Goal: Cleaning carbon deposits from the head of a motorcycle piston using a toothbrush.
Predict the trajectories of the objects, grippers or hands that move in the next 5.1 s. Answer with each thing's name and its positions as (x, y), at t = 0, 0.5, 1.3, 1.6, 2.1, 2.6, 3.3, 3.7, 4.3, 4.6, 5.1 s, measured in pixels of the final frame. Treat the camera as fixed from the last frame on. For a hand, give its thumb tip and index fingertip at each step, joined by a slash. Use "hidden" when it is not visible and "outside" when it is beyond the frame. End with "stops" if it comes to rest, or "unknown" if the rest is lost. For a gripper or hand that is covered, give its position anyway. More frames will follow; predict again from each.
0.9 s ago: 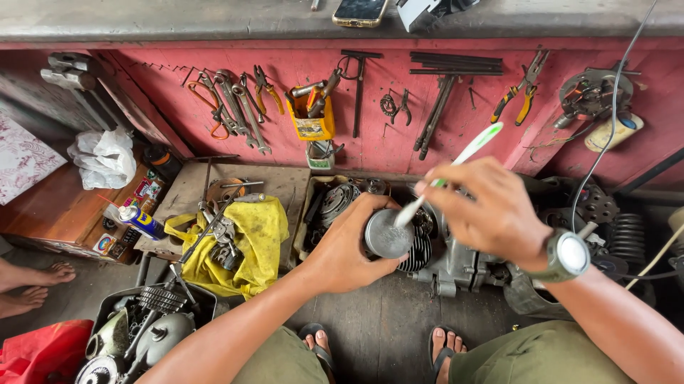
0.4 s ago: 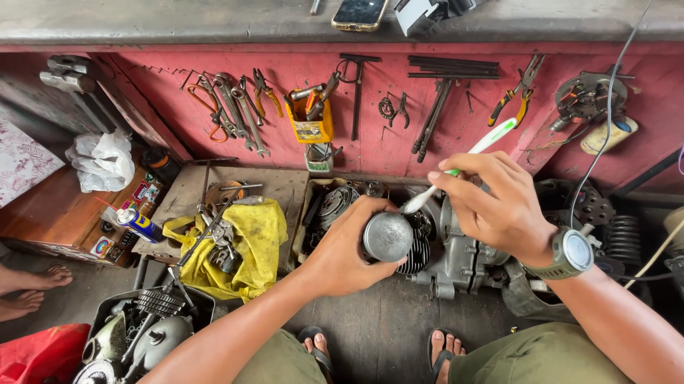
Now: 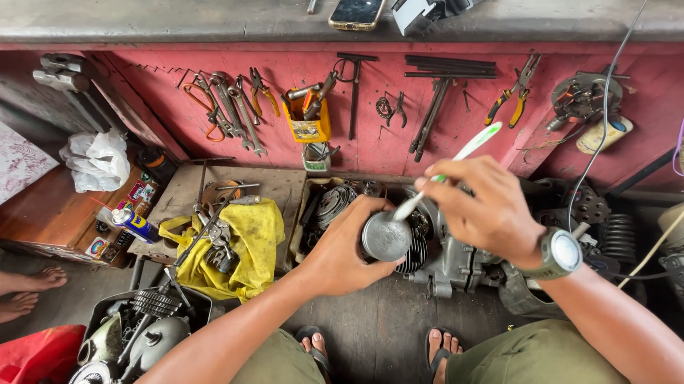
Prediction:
grey metal piston: (386, 237) (385, 238) (389, 240) (389, 239) (391, 246) (391, 248) (398, 266) (394, 271) (396, 267) (395, 254) (388, 239)
white and green toothbrush: (447, 170) (456, 166) (436, 186) (434, 184) (422, 204) (427, 200) (427, 201) (419, 217) (418, 213) (416, 214) (432, 193)
left hand: (396, 256)/(395, 208) (395, 258)/(395, 208) (397, 260)/(399, 210) (401, 260)/(400, 209) (399, 265)/(401, 216) (399, 275)/(400, 219) (399, 293)/(403, 244) (393, 299)/(399, 247) (398, 296)/(400, 244) (400, 279)/(401, 228) (400, 268)/(389, 212)
right hand: (437, 187)/(422, 190) (452, 172)/(434, 179) (432, 200)/(410, 203) (430, 198)/(412, 200) (421, 212)/(398, 220) (422, 209)/(407, 214) (426, 210)/(406, 216) (421, 226)/(401, 236) (417, 224)/(398, 231) (417, 222)/(399, 231) (427, 203)/(410, 207)

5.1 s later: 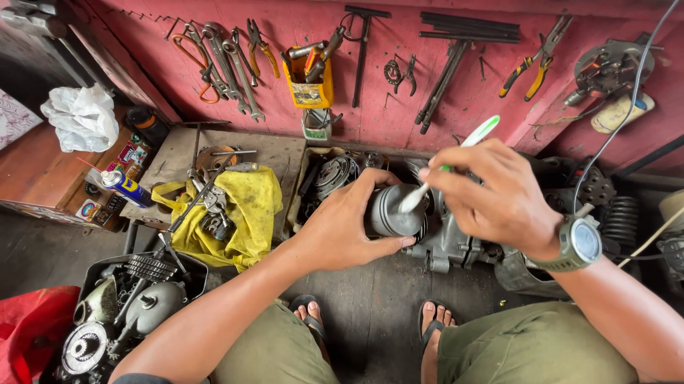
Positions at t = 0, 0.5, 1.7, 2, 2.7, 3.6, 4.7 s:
grey metal piston: (397, 211) (396, 207) (400, 205) (399, 205) (399, 203) (400, 203) (376, 213)
left hand: (408, 242)/(399, 182) (406, 234)/(406, 175) (408, 236)/(403, 172) (410, 236)/(403, 172) (411, 236)/(404, 171) (412, 237)/(402, 172) (393, 248)/(380, 183)
right hand: (443, 174)/(424, 178) (445, 162)/(431, 164) (441, 166)/(432, 164) (442, 165)/(431, 162) (436, 176)/(427, 177) (438, 174)/(429, 174) (445, 183)/(423, 182)

